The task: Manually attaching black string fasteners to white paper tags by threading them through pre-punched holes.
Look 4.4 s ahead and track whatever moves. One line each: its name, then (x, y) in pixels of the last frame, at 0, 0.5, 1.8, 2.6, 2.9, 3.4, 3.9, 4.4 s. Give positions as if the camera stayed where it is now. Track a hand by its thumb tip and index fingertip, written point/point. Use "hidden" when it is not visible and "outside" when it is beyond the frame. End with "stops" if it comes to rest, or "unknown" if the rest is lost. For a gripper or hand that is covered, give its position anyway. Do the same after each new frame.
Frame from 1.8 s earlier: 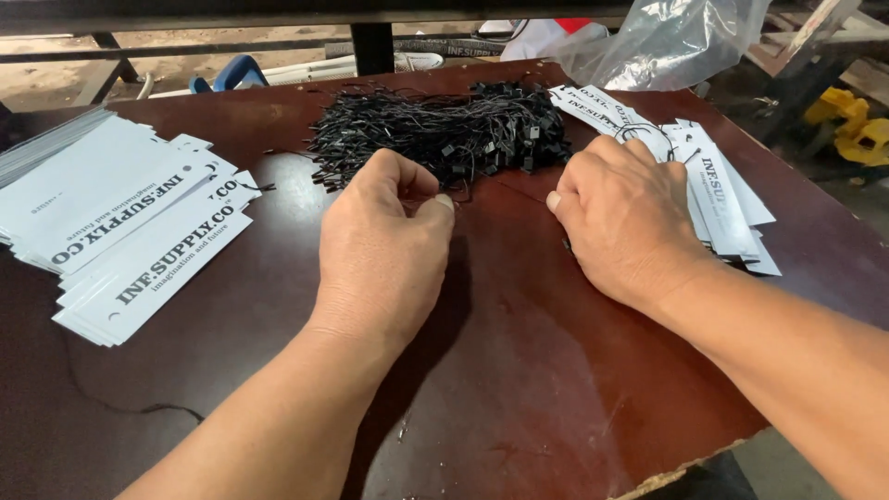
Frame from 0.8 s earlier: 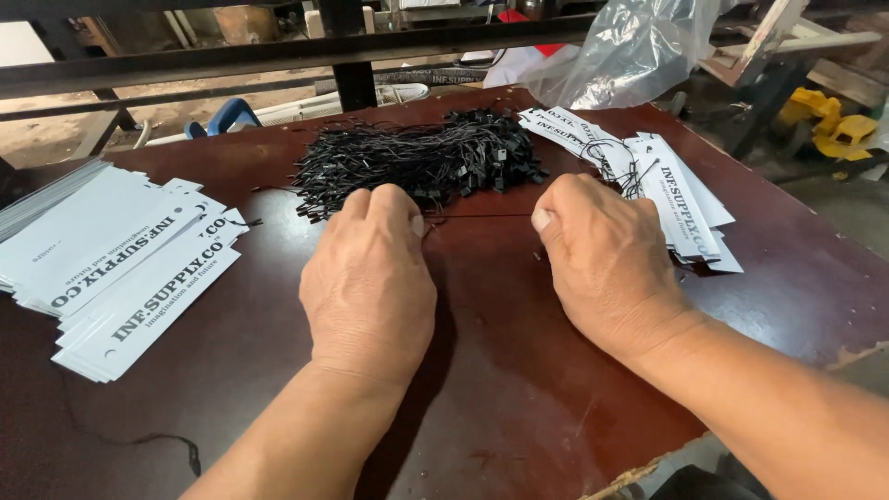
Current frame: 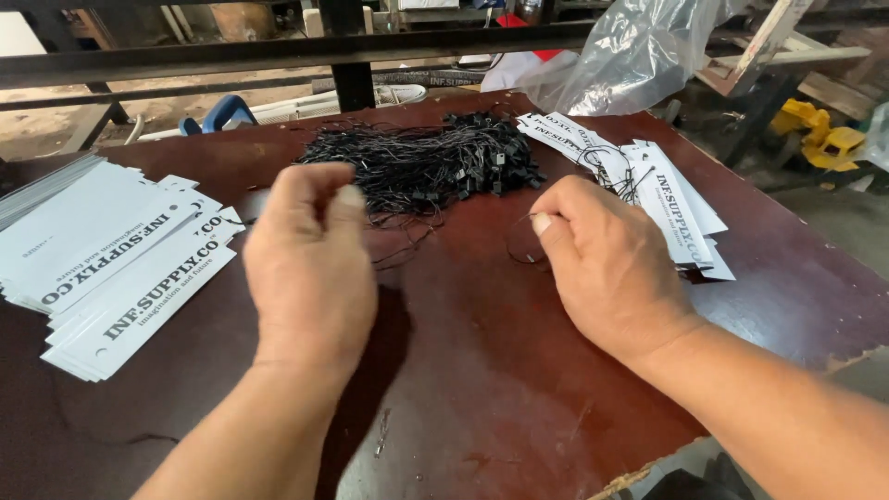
white paper tag: (150, 303) (150, 303) (150, 303) (150, 303) (150, 303) (150, 303) (157, 251) (158, 223)
black string fastener: (514, 242) (502, 243) (475, 239) (465, 246) (470, 253) (477, 262) stops
left hand: (349, 191)/(352, 179) (514, 265)/(496, 178) (437, 240)/(445, 244) (455, 255)/(455, 241) (462, 246)/(450, 234) (324, 219)/(301, 219) (169, 254)/(131, 268) (149, 195)/(144, 220)
right hand: (550, 219)/(547, 227) (521, 232)/(520, 241) (520, 238)/(525, 253) (471, 266)/(468, 254) (469, 275)/(462, 266) (495, 236)/(490, 254) (499, 227)/(496, 246) (501, 226)/(498, 246)

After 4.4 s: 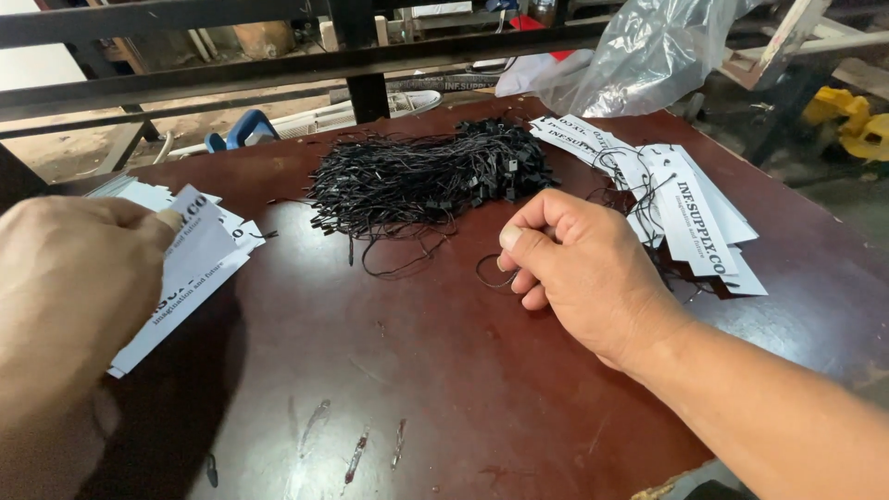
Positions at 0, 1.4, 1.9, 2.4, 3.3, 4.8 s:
white paper tag: (181, 243) (486, 213) (464, 202) (400, 180) (504, 295) (549, 282)
black string fastener: (486, 271) (520, 259) (520, 255) (590, 156) (527, 235) (507, 226)
left hand: (173, 214)/(169, 238) (483, 235)/(444, 177) (477, 211)/(457, 150) (392, 142)/(373, 131) (514, 252)/(540, 234) (467, 227)/(478, 243)
right hand: (513, 236)/(510, 256) (551, 202)/(557, 208) (533, 218)/(537, 220) (622, 131)/(610, 143) (533, 235)/(531, 254) (545, 245)/(527, 251)

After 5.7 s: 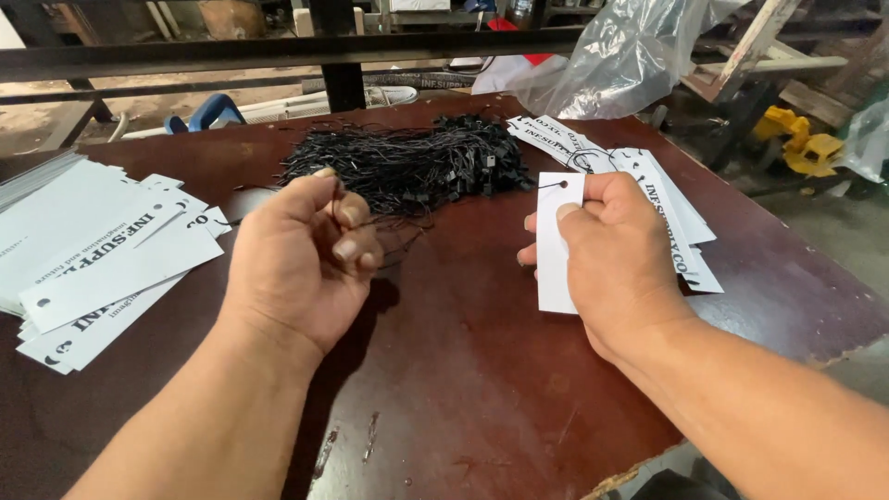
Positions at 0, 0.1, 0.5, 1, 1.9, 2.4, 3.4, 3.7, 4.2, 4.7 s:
white paper tag: (558, 243) (558, 244) (551, 261) (563, 259) (636, 230) (674, 215) stops
black string fastener: (539, 189) (542, 194) (500, 257) (532, 236) hidden hidden hidden hidden hidden hidden
black string fastener: hidden hidden hidden hidden hidden (426, 246) (448, 219) (461, 186) (474, 212) (513, 204)
left hand: (333, 183)/(320, 201) (375, 188)/(354, 195) (437, 235)/(423, 222) (443, 234)/(419, 202) (402, 227)/(397, 210) (364, 221)/(364, 201) (437, 229)/(420, 175) (448, 223)/(418, 162) (454, 235)/(455, 240) (392, 215)/(405, 216)
right hand: (571, 216)/(562, 196) (570, 212)/(574, 178) (552, 221)/(547, 188) (572, 216)/(560, 179) (602, 183)/(593, 149) (458, 221)/(457, 206) (471, 204)/(469, 218) (487, 148)/(493, 151) (500, 166)/(499, 165) (596, 166)/(587, 135)

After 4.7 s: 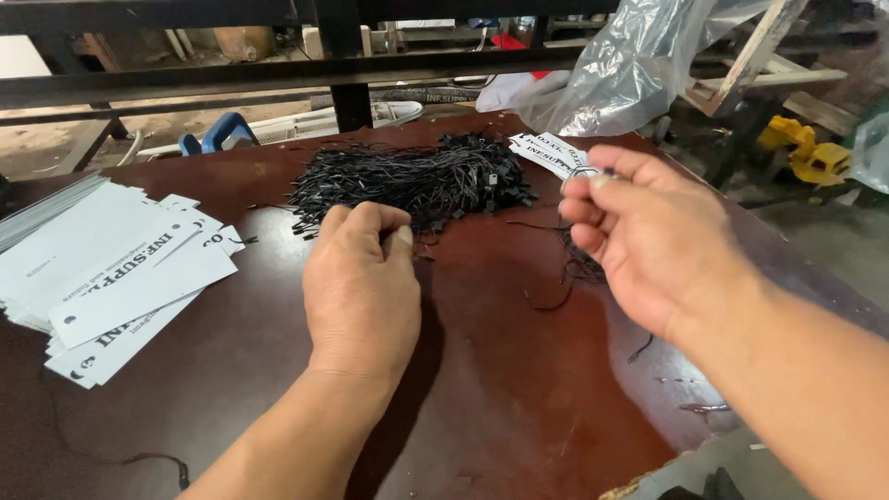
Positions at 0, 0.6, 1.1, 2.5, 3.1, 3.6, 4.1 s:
white paper tag: (144, 294) (144, 294) (144, 294) (144, 294) (144, 294) (144, 294) (159, 273)
black string fastener: (514, 222) (524, 224) (487, 266) (493, 281) (501, 289) (490, 299) (501, 293)
left hand: (397, 233)/(411, 234) (370, 233)/(386, 224) (443, 254)/(459, 239) (477, 269)/(473, 251) (392, 251)/(389, 246) (148, 259)/(110, 234) (150, 264)/(115, 280)
right hand: (594, 186)/(585, 155) (604, 229)/(590, 217) (566, 268)/(549, 250) (506, 280)/(511, 291) (521, 274)/(522, 297) (502, 291)/(504, 302) (515, 283)/(515, 303)

